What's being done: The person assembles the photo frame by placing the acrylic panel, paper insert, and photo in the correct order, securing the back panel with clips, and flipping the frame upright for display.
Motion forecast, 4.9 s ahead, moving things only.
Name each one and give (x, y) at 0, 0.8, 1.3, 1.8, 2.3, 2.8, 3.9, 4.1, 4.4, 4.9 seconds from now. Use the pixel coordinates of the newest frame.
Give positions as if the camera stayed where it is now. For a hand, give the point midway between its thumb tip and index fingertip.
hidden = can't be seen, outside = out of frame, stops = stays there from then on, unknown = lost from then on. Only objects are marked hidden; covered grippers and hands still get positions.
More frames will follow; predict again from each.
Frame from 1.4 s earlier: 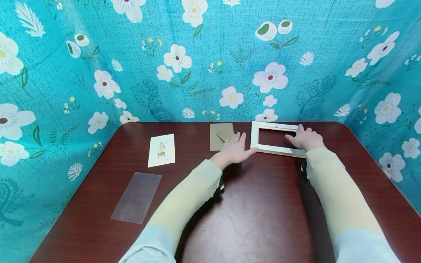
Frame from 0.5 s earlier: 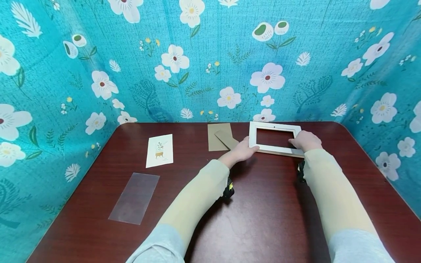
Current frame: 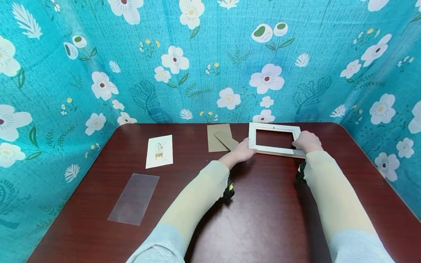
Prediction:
white photo frame: (277, 140) (276, 134) (272, 132) (264, 134) (253, 138) (242, 145) (235, 175) (233, 180) (233, 184) (234, 185)
left hand: (257, 143) (253, 137) (253, 136) (247, 142) (242, 153) (231, 165) (211, 190) (208, 199) (210, 208) (213, 214)
right hand: (301, 145) (303, 138) (299, 135) (291, 129) (277, 127) (265, 129) (249, 150) (244, 154) (239, 157) (235, 160)

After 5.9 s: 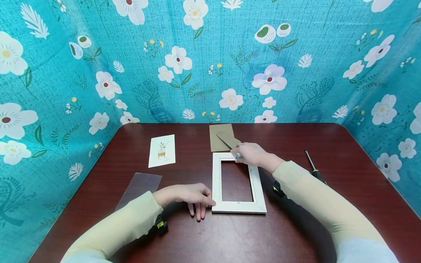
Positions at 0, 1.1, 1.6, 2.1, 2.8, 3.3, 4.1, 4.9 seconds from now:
left hand: (216, 208) (214, 204) (214, 204) (215, 205) (214, 203) (191, 178) (151, 171) (150, 175)
right hand: (237, 158) (238, 157) (247, 151) (256, 153) stops

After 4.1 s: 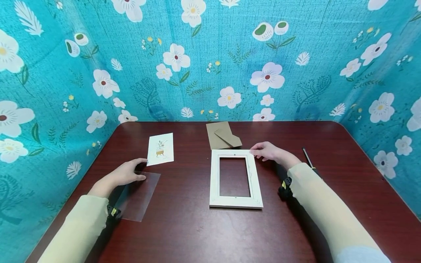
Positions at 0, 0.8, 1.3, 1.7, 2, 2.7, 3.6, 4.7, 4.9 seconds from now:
clear acrylic panel: (136, 197) (136, 197) (136, 196) (137, 195) (137, 193) (137, 192) (139, 189) (145, 181) (148, 177)
left hand: (150, 169) (148, 173) (140, 179) (140, 180) (141, 180) (142, 179) (143, 178) (139, 164) (137, 161)

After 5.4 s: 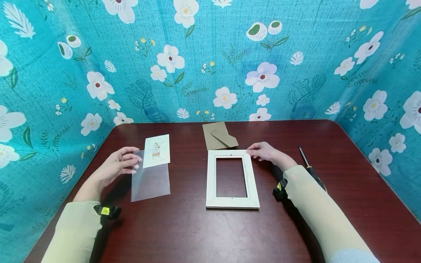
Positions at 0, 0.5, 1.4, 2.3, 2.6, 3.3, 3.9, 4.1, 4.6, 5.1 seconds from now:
clear acrylic panel: (150, 174) (174, 165) (209, 157) (226, 165) (226, 167) (229, 169) (230, 173) (231, 174) stops
left hand: (142, 155) (164, 149) (198, 142) (214, 145) (216, 148) (220, 151) (224, 154) (225, 155) stops

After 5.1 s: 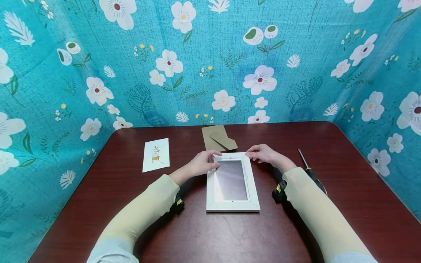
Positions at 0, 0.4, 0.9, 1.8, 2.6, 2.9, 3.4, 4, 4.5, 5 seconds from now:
left hand: (224, 160) (227, 160) (227, 163) (227, 164) (227, 166) (227, 166) (227, 165) (195, 153) (151, 148) (146, 154)

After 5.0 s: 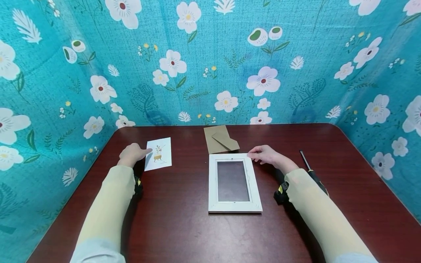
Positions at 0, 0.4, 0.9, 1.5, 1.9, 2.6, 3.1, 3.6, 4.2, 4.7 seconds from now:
left hand: (148, 154) (152, 156) (154, 154) (155, 154) (155, 153) (151, 152) (151, 154) (149, 153) (151, 152) (153, 143)

